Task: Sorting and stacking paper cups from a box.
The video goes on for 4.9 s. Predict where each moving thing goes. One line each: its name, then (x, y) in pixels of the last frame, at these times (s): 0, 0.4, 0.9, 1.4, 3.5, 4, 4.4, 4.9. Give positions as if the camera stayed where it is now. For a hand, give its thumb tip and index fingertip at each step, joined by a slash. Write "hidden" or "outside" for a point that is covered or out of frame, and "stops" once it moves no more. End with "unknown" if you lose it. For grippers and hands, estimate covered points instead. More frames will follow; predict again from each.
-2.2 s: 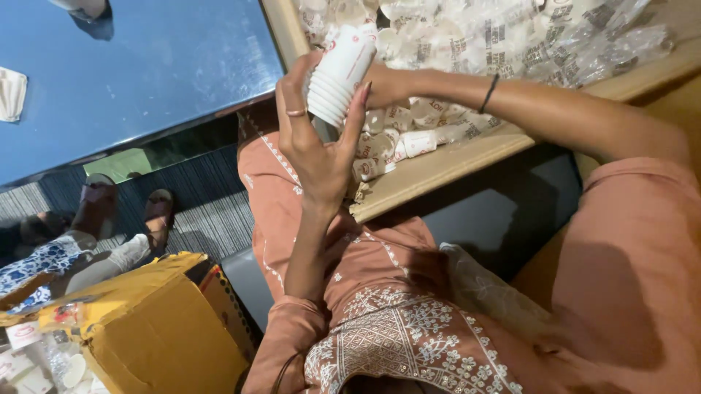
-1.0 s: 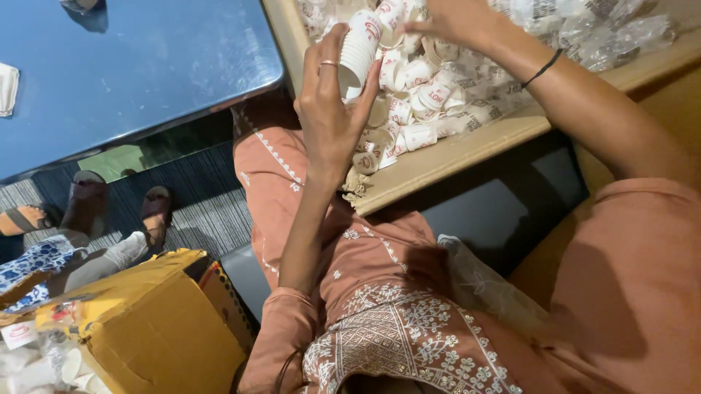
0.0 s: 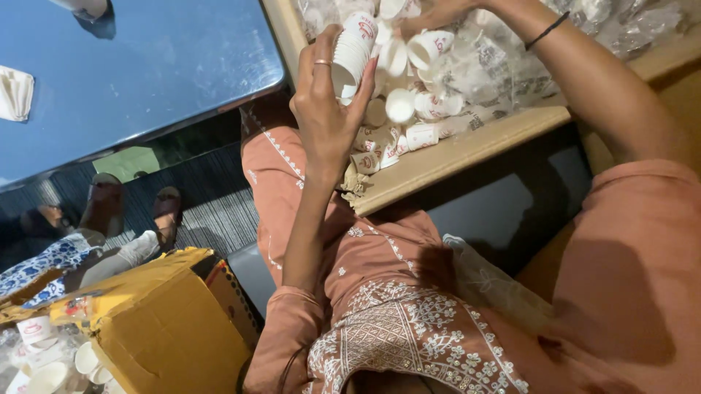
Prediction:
tall stack of paper cups: (353, 53) (357, 54) (379, 61) (375, 59) (361, 49) (300, 109) (325, 124) (305, 119)
left hand: (369, 61)/(333, 25) (374, 62)/(340, 26) (396, 69)/(366, 18) (392, 69)/(368, 28) (385, 67)/(352, 9) (315, 127)/(283, 81) (346, 145)/(301, 76) (321, 142)/(293, 100)
right hand: (402, 43)/(400, 29) (410, 117)/(393, 85) (395, 79)/(380, 38) (410, 85)/(409, 54) (405, 29)/(416, 0) (381, 77)/(370, 44) (363, 94)/(338, 62) (397, 98)/(388, 84)

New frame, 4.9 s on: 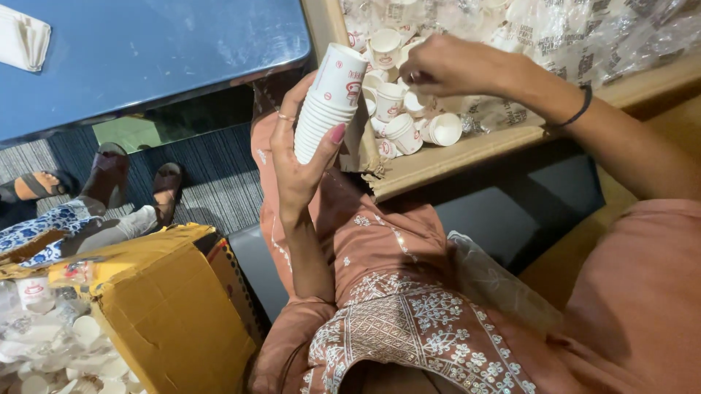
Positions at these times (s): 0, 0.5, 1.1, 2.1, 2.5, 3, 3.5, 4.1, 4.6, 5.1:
tall stack of paper cups: (330, 103) (336, 111) (314, 110) (336, 122) (362, 105) (352, 99) (354, 110) (346, 108) (347, 109) (341, 119)
white paper cup with red print: hidden (433, 22) (326, 78) hidden hidden hidden hidden hidden hidden hidden
white paper cup with red print: hidden hidden hidden (387, 36) (392, 48) (366, 60) hidden hidden hidden hidden
left hand: (343, 128)/(319, 83) (347, 135)/(322, 96) (322, 135)/(299, 85) (345, 148)/(328, 90) (377, 126)/(350, 73) (360, 128)/(333, 77) (366, 137)/(335, 85) (354, 142)/(323, 82) (352, 144)/(330, 96) (329, 162)/(323, 83)
right hand: (416, 94)/(408, 79) (438, 49)/(427, 27) (384, 73)/(381, 31) (381, 72)/(388, 30) (433, 76)/(424, 26) (368, 117)/(355, 94) (408, 35)/(400, 13) (403, 153)/(398, 132) (375, 54)/(366, 21) (389, 87)/(387, 62)

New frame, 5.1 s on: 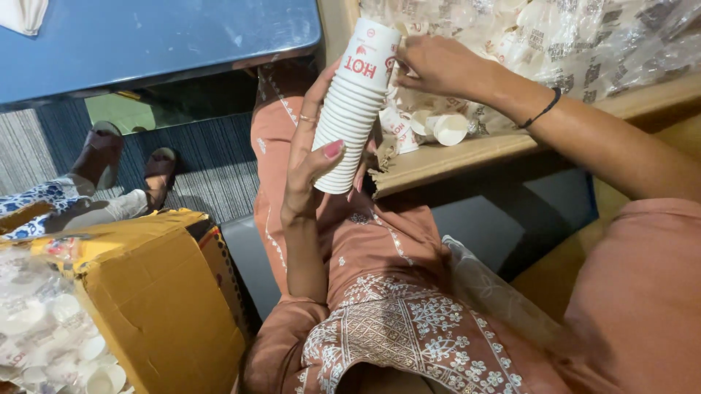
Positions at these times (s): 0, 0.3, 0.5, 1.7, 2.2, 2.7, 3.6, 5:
tall stack of paper cups: (354, 105) (356, 109) (354, 107) (456, 130) (635, 120) (573, 126) (486, 155) (461, 175)
clear plastic sleeve: hidden hidden hidden hidden hidden hidden (360, 47) (421, 57)
left hand: (339, 148)/(337, 68) (336, 141)/(339, 69) (336, 137)/(336, 69) (443, 171)/(429, 101) unknown
right hand: (398, 81)/(398, 55) (411, 92)/(408, 57) (414, 75)/(413, 25) (398, 189)/(459, 122) (608, 196)/(685, 113) (578, 174)/(606, 91) (515, 155)/(514, 132) (465, 183)/(480, 145)

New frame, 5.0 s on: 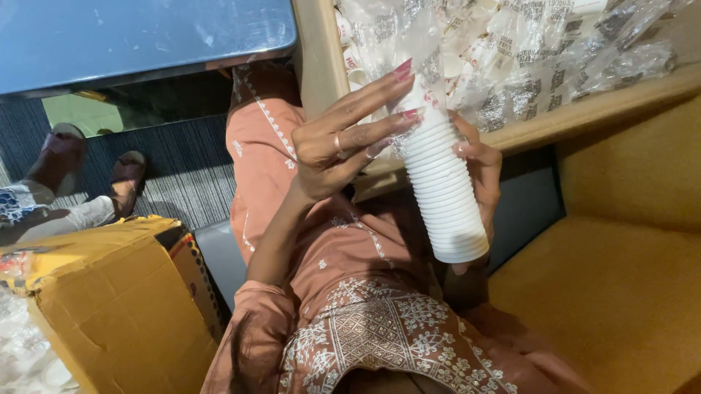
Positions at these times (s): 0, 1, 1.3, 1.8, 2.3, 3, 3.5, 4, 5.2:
tall stack of paper cups: (440, 175) (435, 77) (419, 135) (421, 137) (421, 130) (474, 85) outside outside outside
clear plastic sleeve: (400, 57) (436, 92) (421, 133) (424, 137) (422, 131) (482, 72) outside outside outside
left hand: (393, 138)/(407, 116) (392, 185)/(410, 159) (384, 180)/(392, 156) (413, 142)/(426, 114) (407, 154)/(429, 119) (419, 198)/(444, 163) (211, 39)/(143, 8) outside (429, 24)/outside
right hand: (443, 183)/(458, 145) (442, 123)/(488, 122) (410, 142)/(437, 147) (415, 170)/(438, 172) (423, 174)/(451, 154) (442, 161)/(464, 164) (348, 109)/(350, 75) (361, 104)/(332, 65) outside

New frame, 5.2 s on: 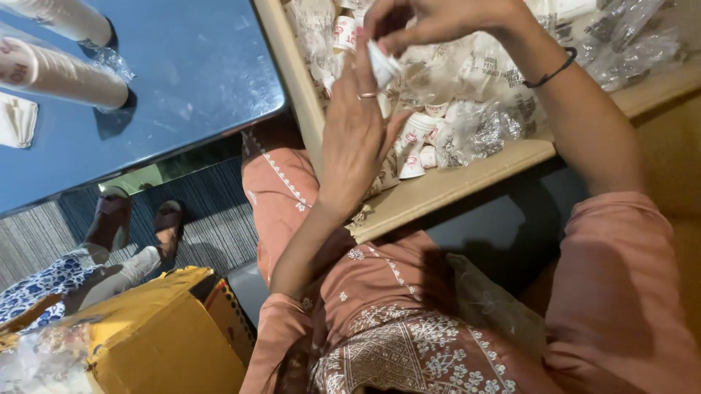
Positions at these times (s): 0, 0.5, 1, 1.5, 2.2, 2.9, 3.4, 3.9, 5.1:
short stack of paper cups: (380, 66) (384, 106) (388, 97) (393, 107) (393, 101) (383, 103) (381, 86) (396, 107) (381, 109)
left hand: (409, 94)/(339, 26) (402, 122)/(377, 78) (406, 115)/(375, 53) (407, 123)/(379, 71) (408, 122)/(395, 66) (409, 113)/(350, 54) (400, 100)/(356, 44) (411, 120)/(381, 71) (404, 111)/(336, 56)
right hand: (376, 38)/(368, 31) (388, 87)/(376, 67) (388, 66)/(398, 81) (395, 105)/(384, 97) (382, 86)/(353, 60) (365, 51)/(361, 29) (373, 12)/(370, 29) (402, 128)/(409, 130) (408, 14)/(372, 33)

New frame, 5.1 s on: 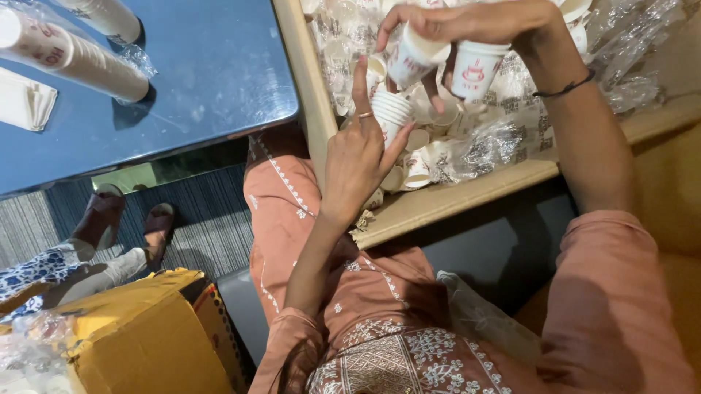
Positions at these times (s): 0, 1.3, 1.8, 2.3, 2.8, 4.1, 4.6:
short stack of paper cups: (389, 116) (403, 105) (395, 109) (406, 122) (406, 129) (406, 107) (394, 99)
white paper cup with red print: (415, 57) (411, 82) hidden hidden hidden hidden hidden
white paper cup with red print: (476, 69) (454, 76) (432, 62) hidden hidden hidden hidden
left hand: (411, 120)/(350, 63) (411, 123)/(385, 70) (410, 126)/(371, 71) (421, 144)/(413, 74) (418, 150)/(409, 87) (422, 126)/(404, 51) (415, 107)/(364, 45)
right hand: (421, 28)/(385, 45) (411, 80)/(393, 68) outside/(394, 43) (363, 43)/(382, 80) (389, 129)/(387, 133) (436, 106)/(449, 102) (432, 73)/(423, 63)

